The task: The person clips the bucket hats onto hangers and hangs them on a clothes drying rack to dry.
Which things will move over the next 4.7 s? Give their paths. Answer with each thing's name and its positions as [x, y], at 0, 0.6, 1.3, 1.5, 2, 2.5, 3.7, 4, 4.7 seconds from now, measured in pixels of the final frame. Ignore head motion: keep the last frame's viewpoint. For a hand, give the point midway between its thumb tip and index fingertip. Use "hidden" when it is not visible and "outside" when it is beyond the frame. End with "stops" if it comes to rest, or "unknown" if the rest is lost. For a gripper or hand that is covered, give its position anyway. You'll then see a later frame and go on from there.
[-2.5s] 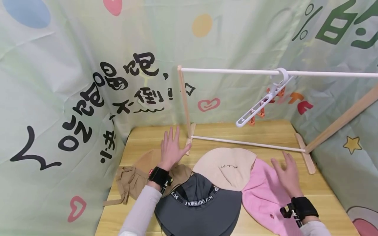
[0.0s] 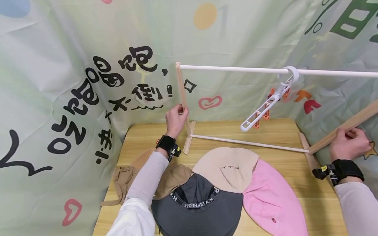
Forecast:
wooden drying rack with white rods: [272, 108] [265, 107] [251, 104] [247, 103] [237, 101] [229, 100] [221, 99] stops
white hanger with orange clips: [277, 97] [269, 96] [253, 93] [247, 91] [239, 89] [231, 88] [224, 87] stops
left hand: [189, 108] [184, 109] [172, 110] [169, 110] [162, 110] [158, 113] [153, 113] [154, 124] [182, 159]
right hand: [351, 127] [342, 124] [324, 119] [320, 116] [308, 112] [300, 110] [292, 108] [288, 116] [263, 99]

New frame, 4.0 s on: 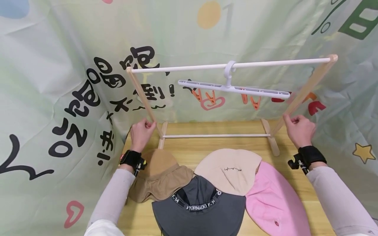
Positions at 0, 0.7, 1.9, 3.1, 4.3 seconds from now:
white hanger with orange clips: [229, 88] [229, 88] [220, 90] [215, 89] [213, 89]
brown bucket hat with straps: [159, 176] [159, 176] [161, 177] [160, 175] [169, 163]
left hand: [156, 125] [184, 161] [182, 171] [177, 164] [181, 150]
right hand: [293, 118] [267, 101] [251, 102] [248, 106] [245, 105]

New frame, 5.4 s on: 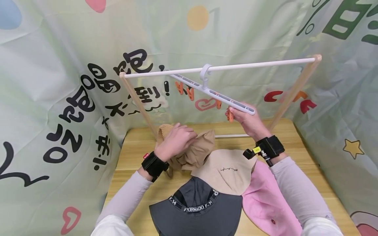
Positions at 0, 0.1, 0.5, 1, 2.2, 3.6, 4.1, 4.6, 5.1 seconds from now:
white hanger with orange clips: [205, 90] [205, 90] [200, 89] [199, 90] [198, 90] [207, 91] [217, 89] [220, 88] [219, 87]
brown bucket hat with straps: [187, 149] [189, 148] [195, 146] [205, 142] [213, 138] [230, 139] [236, 138] stops
left hand: [199, 140] [201, 140] [207, 138] [215, 135] [224, 123] [235, 126] [232, 119] [228, 119] [224, 122]
right hand: [232, 108] [232, 108] [228, 109] [226, 109] [226, 108] [240, 106] [249, 104] [252, 103] [260, 104]

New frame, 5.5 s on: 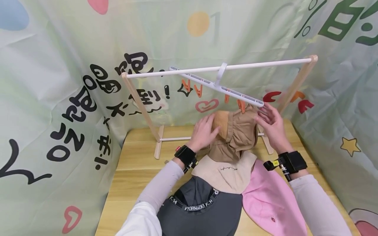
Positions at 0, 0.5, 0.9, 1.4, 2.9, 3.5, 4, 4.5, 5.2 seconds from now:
cream bucket hat: [225, 174] [225, 174] [225, 174] [225, 174] [226, 172] [226, 172] [226, 171] [227, 170] [224, 164]
left hand: [221, 120] [223, 111] [230, 101] [228, 99] [235, 98] stops
right hand: [264, 110] [264, 127] [241, 145] [218, 168] [207, 182] [209, 178] [210, 176] [211, 173] [217, 156]

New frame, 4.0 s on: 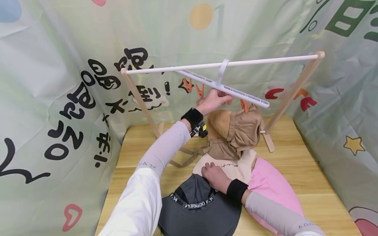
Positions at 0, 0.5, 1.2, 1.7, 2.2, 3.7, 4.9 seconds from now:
cream bucket hat: [227, 169] [228, 168] [226, 163] [225, 148] [219, 143] [233, 138] [231, 136]
right hand: [211, 175] [212, 171] [219, 155] [224, 134] [224, 123] [236, 116] [238, 119]

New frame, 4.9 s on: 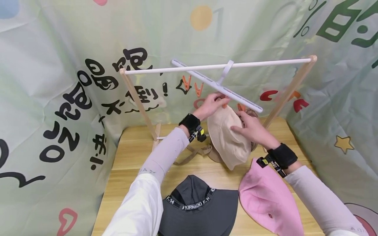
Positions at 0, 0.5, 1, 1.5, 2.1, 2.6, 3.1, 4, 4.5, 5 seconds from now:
dark gray bucket hat with lettered band: [193, 208] [193, 208] [193, 208] [193, 208] [193, 208] [193, 208] [192, 208] [194, 198] [198, 181] [199, 169]
left hand: [234, 97] [232, 93] [217, 99] [200, 98] [198, 93] [200, 90] [197, 87] [201, 85] [205, 83] [206, 85]
right hand: [236, 119] [243, 125] [250, 126] [244, 151] [226, 190] [231, 202] [228, 195] [224, 169] [228, 153] [230, 145]

